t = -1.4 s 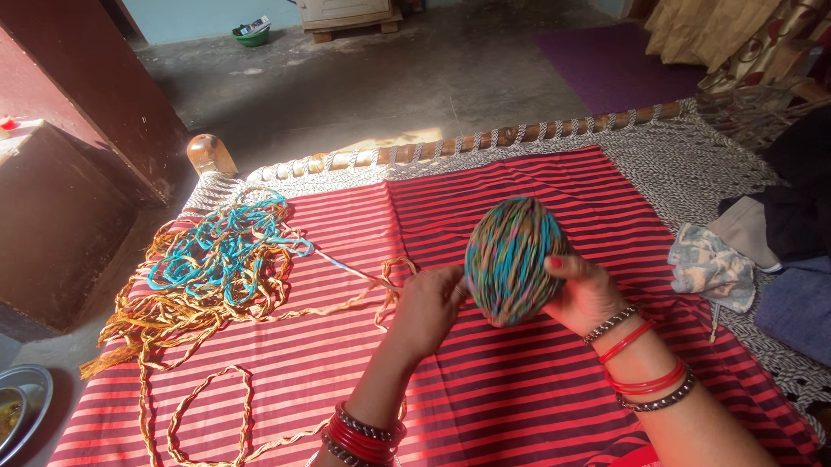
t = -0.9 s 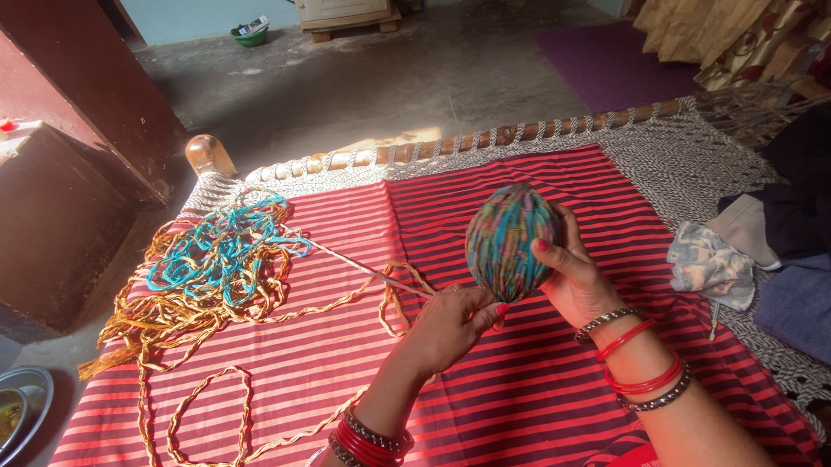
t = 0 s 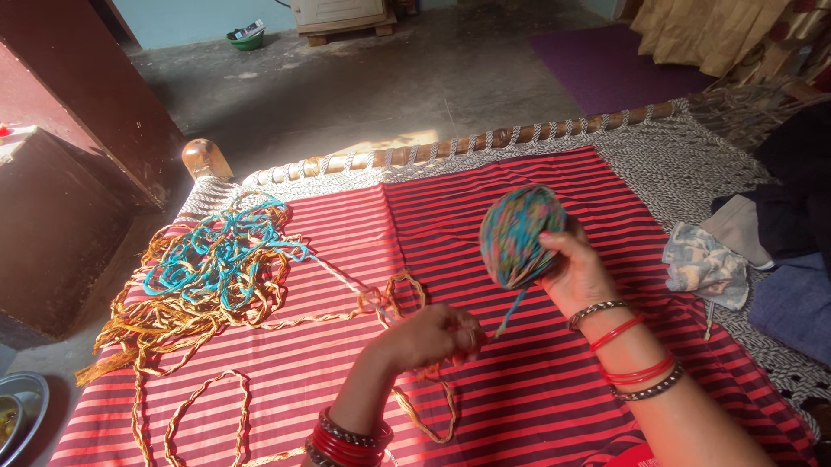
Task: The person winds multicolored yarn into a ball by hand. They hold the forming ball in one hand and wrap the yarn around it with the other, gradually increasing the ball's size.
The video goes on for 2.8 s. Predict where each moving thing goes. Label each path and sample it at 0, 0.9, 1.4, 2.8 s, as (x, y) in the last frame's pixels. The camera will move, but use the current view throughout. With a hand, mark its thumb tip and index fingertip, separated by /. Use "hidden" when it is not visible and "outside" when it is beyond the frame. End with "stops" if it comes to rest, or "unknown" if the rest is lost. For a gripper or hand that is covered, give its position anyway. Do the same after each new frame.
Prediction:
multicolored yarn ball: (522, 237) (515, 240) (482, 319) (525, 250)
loose multicolored yarn strand: (387, 306) (387, 293) (365, 281) (388, 298)
left hand: (471, 338)/(478, 345) (462, 306)/(467, 319) (449, 269)/(446, 266) (348, 288)/(332, 292)
right hand: (546, 236)/(544, 207) (518, 249)/(543, 210) (502, 326)/(468, 268) (538, 251)/(555, 208)

